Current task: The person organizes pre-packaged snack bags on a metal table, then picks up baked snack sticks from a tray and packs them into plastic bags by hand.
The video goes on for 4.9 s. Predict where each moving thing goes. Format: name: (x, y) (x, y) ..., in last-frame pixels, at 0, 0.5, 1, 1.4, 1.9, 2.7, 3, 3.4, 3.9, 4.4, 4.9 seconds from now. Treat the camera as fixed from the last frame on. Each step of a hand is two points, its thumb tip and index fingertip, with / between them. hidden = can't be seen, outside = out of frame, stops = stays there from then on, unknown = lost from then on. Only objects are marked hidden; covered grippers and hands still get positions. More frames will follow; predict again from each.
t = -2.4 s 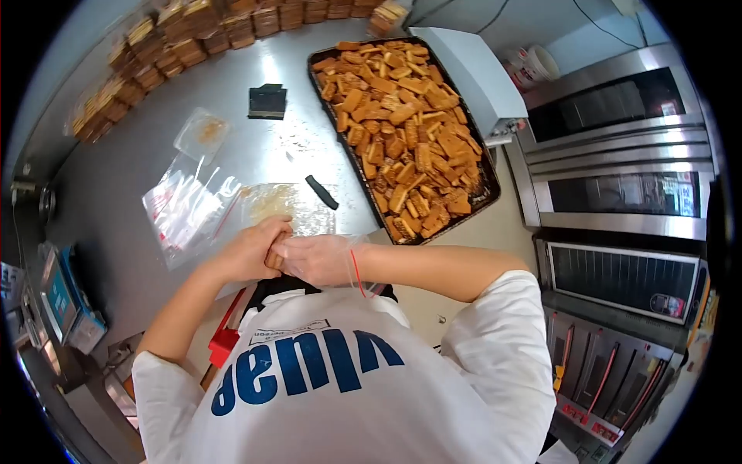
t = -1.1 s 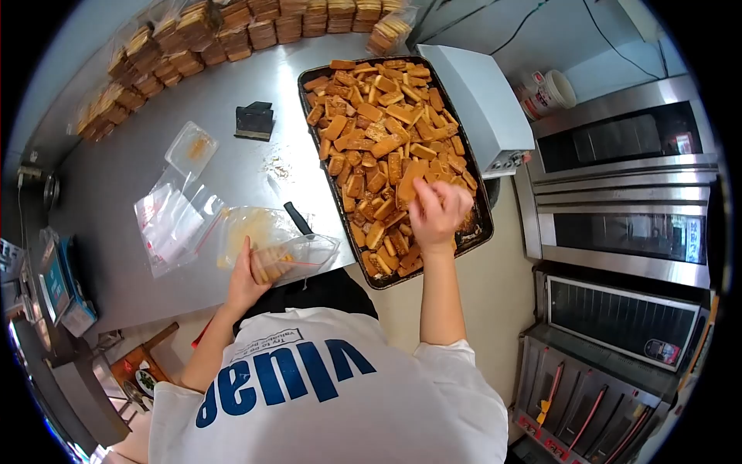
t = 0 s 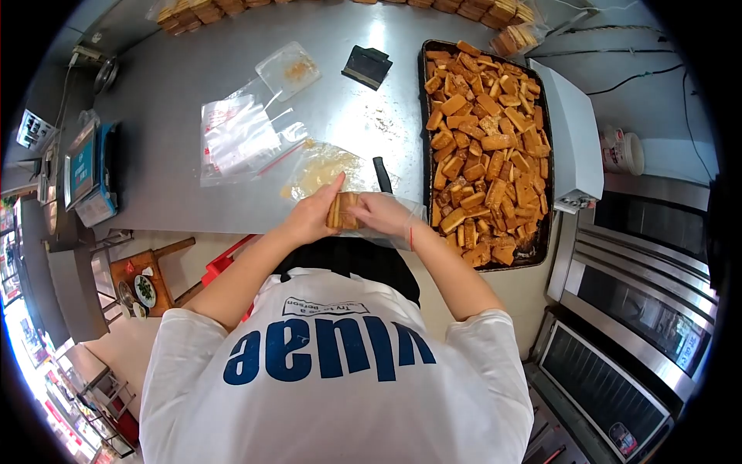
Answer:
clear zip bag of snack sticks: (362, 216) (370, 215) (369, 215) (361, 214) (358, 215) (367, 216) (369, 217) (369, 216) (367, 210) (350, 202) (325, 196)
baked snack stick: hidden hidden (530, 207) (414, 218) (348, 211) hidden hidden hidden hidden hidden hidden
left hand: (338, 229)/(343, 172) (337, 233)/(339, 171) (338, 233)/(341, 172) (337, 231)/(342, 172) (339, 231)/(342, 173) (351, 235)/(353, 196) (355, 233)/(354, 198) (357, 231)/(358, 198) (354, 224)/(359, 192) (328, 216)/(324, 183) (310, 215)/(298, 185)
right hand: (348, 211)/(358, 215) (459, 210)/(458, 212) (529, 212)/(524, 198) (406, 226)/(401, 219) (349, 220)/(358, 222) (364, 229)/(360, 214) (361, 211)/(361, 213) (366, 204)/(361, 214) (352, 202)/(354, 206) (481, 178)/(480, 171) (370, 204)/(370, 201)

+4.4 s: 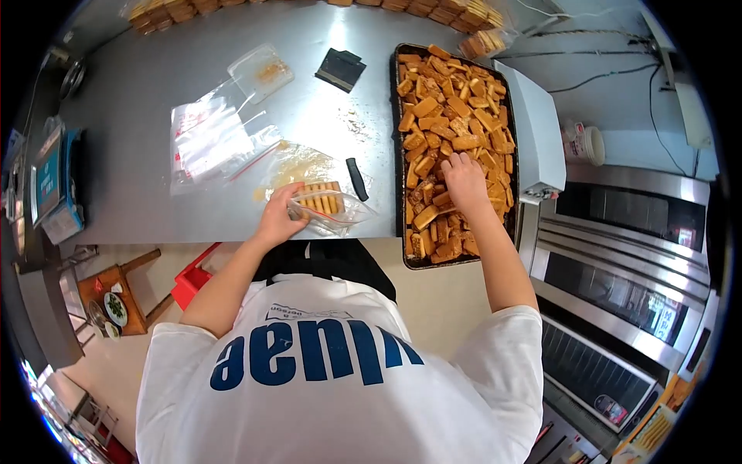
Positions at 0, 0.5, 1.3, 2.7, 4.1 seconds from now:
clear zip bag of snack sticks: (326, 204) (301, 199) (298, 201) (287, 204) hidden
baked snack stick: hidden hidden (310, 189) (275, 207) hidden
left hand: (305, 219)/(299, 186) (286, 219)/(273, 189) (284, 222)/(273, 188) (281, 223)/(272, 192) (334, 247)/(305, 238)
right hand: (452, 176)/(451, 169) (346, 205)/(346, 202) (310, 203)/(306, 193) (273, 209)/(288, 215) (302, 213)/(316, 211)

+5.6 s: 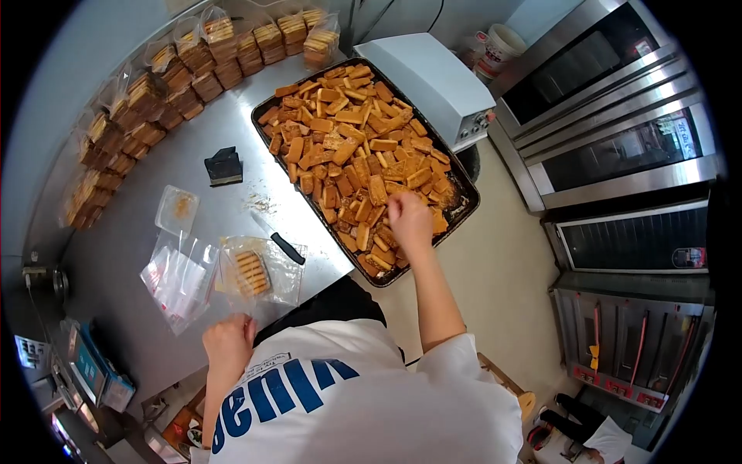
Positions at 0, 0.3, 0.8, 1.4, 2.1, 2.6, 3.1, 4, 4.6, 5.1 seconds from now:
clear zip bag of snack sticks: (250, 278) (252, 275) (249, 273) (245, 276) (242, 280) (243, 278) (244, 275) (242, 277) (238, 278) (227, 279)
bunch of baked snack sticks: hidden (377, 185) (406, 206) (363, 168) (346, 179) (396, 140) (390, 152) (384, 152) (354, 181) (329, 194)
left hand: (251, 327)/(245, 322) (253, 322)/(248, 325) (257, 321)/(252, 326) (257, 325)/(251, 329) (251, 327)/(247, 330) (251, 326)/(247, 330) (253, 325)/(249, 329) (248, 325)/(244, 328) (246, 321)/(241, 324) (233, 298)/(231, 304)
right hand: (388, 203)/(391, 202) (370, 189)/(385, 175) (397, 209)/(410, 196) (360, 176)/(376, 173) (340, 188)/(358, 174) (384, 148)/(401, 144) (388, 160)/(395, 144) (380, 162)/(390, 143) (347, 193)/(359, 179) (320, 203)/(339, 187)

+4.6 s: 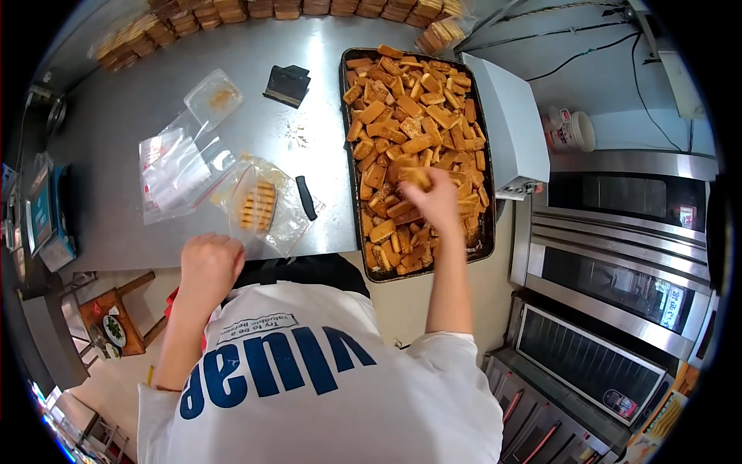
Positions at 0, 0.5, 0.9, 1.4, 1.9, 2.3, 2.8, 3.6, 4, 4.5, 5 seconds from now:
clear zip bag of snack sticks: (255, 208) (242, 203) (226, 216) (216, 224) (212, 224) (205, 227) (202, 228) (208, 220) (214, 277) (247, 275) (278, 232)
bunch of baked snack sticks: (415, 177) (380, 173) (275, 225) (269, 222) (269, 222) (263, 221) (254, 194) (237, 250) (230, 277) (228, 279) (275, 232)
left hand: (240, 257)/(234, 257) (238, 225)/(231, 230) (228, 240)/(222, 247) (230, 271)/(217, 246) (225, 276)/(215, 254) (215, 276)/(211, 269) (213, 273)/(206, 268) (216, 245)/(213, 240) (231, 257)/(228, 252) (243, 235)/(259, 213) (252, 252)/(252, 215)
right hand: (404, 185)/(418, 178) (369, 177)/(392, 172) (281, 237)/(282, 214) (277, 239)/(276, 215) (274, 237)/(275, 206) (264, 235)/(267, 205) (249, 222)/(260, 187) (244, 229)/(243, 217) (246, 265)/(244, 249) (236, 302)/(224, 275) (329, 237)/(324, 231)

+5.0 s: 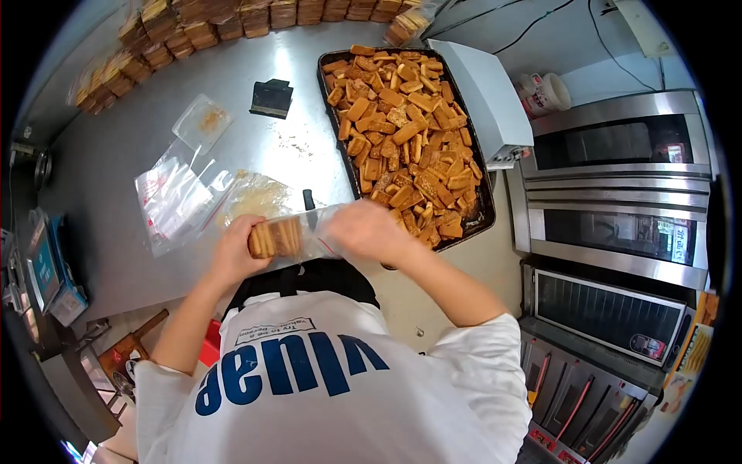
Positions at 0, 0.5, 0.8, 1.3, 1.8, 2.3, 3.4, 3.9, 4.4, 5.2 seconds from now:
baked snack stick: hidden hidden hidden (412, 191) (333, 199) (271, 231) hidden hidden hidden hidden
baked snack stick: hidden hidden hidden hidden hidden hidden hidden hidden (420, 113) (291, 225)
left hand: (270, 261)/(264, 224) (271, 254)/(252, 224) (269, 254)/(251, 224) (269, 255)/(249, 225) (266, 255)/(249, 223) (267, 255)/(252, 221) (274, 259)/(257, 214) (271, 259)/(241, 211) (270, 257)/(237, 210) (274, 257)/(254, 221)
right hand: (343, 230)/(337, 225) (426, 176)/(434, 173) (430, 181)/(437, 173) (416, 201)/(423, 195) (336, 208)/(333, 197) (269, 239)/(289, 239) (429, 177)/(432, 173) (418, 143)/(418, 130) (420, 121)/(427, 115) (296, 228)/(294, 223)

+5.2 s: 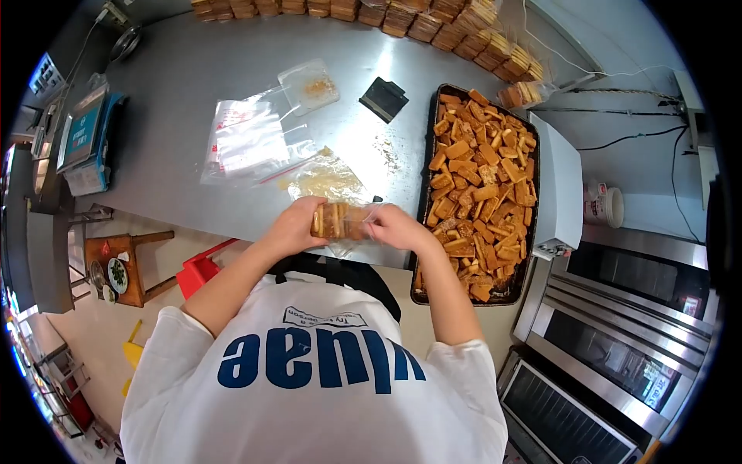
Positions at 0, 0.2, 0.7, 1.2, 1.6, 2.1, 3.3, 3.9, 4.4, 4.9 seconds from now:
clear zip bag of snack sticks: (345, 222) (343, 221) (341, 222) (345, 222) (345, 226) (343, 225) (353, 222) (334, 206) (336, 206) (328, 207)
black-handled knife: (377, 201) (377, 201) (377, 201) (377, 201) (377, 201) (377, 201) (377, 201) (377, 201) (379, 196) (358, 217)
baked snack stick: (358, 223) (341, 220) (332, 220) hidden hidden hidden hidden hidden hidden hidden
baked snack stick: hidden hidden hidden hidden hidden hidden hidden (437, 210) (408, 205) (365, 198)
left hand: (325, 242)/(325, 201) (324, 241)/(324, 201) (325, 241)/(324, 201) (324, 242)/(323, 199) (323, 241)/(322, 199) (328, 241)/(327, 200) (331, 238)/(333, 202) (314, 226)/(306, 197) stops
right hand: (362, 228)/(361, 222) (346, 227)/(348, 228) (335, 224)/(345, 228) (356, 223)/(348, 232) (338, 223)/(338, 229) (332, 221)/(334, 225) (340, 215)/(339, 217) (441, 205)/(440, 203) (358, 234)/(361, 234) (354, 211)/(358, 204)

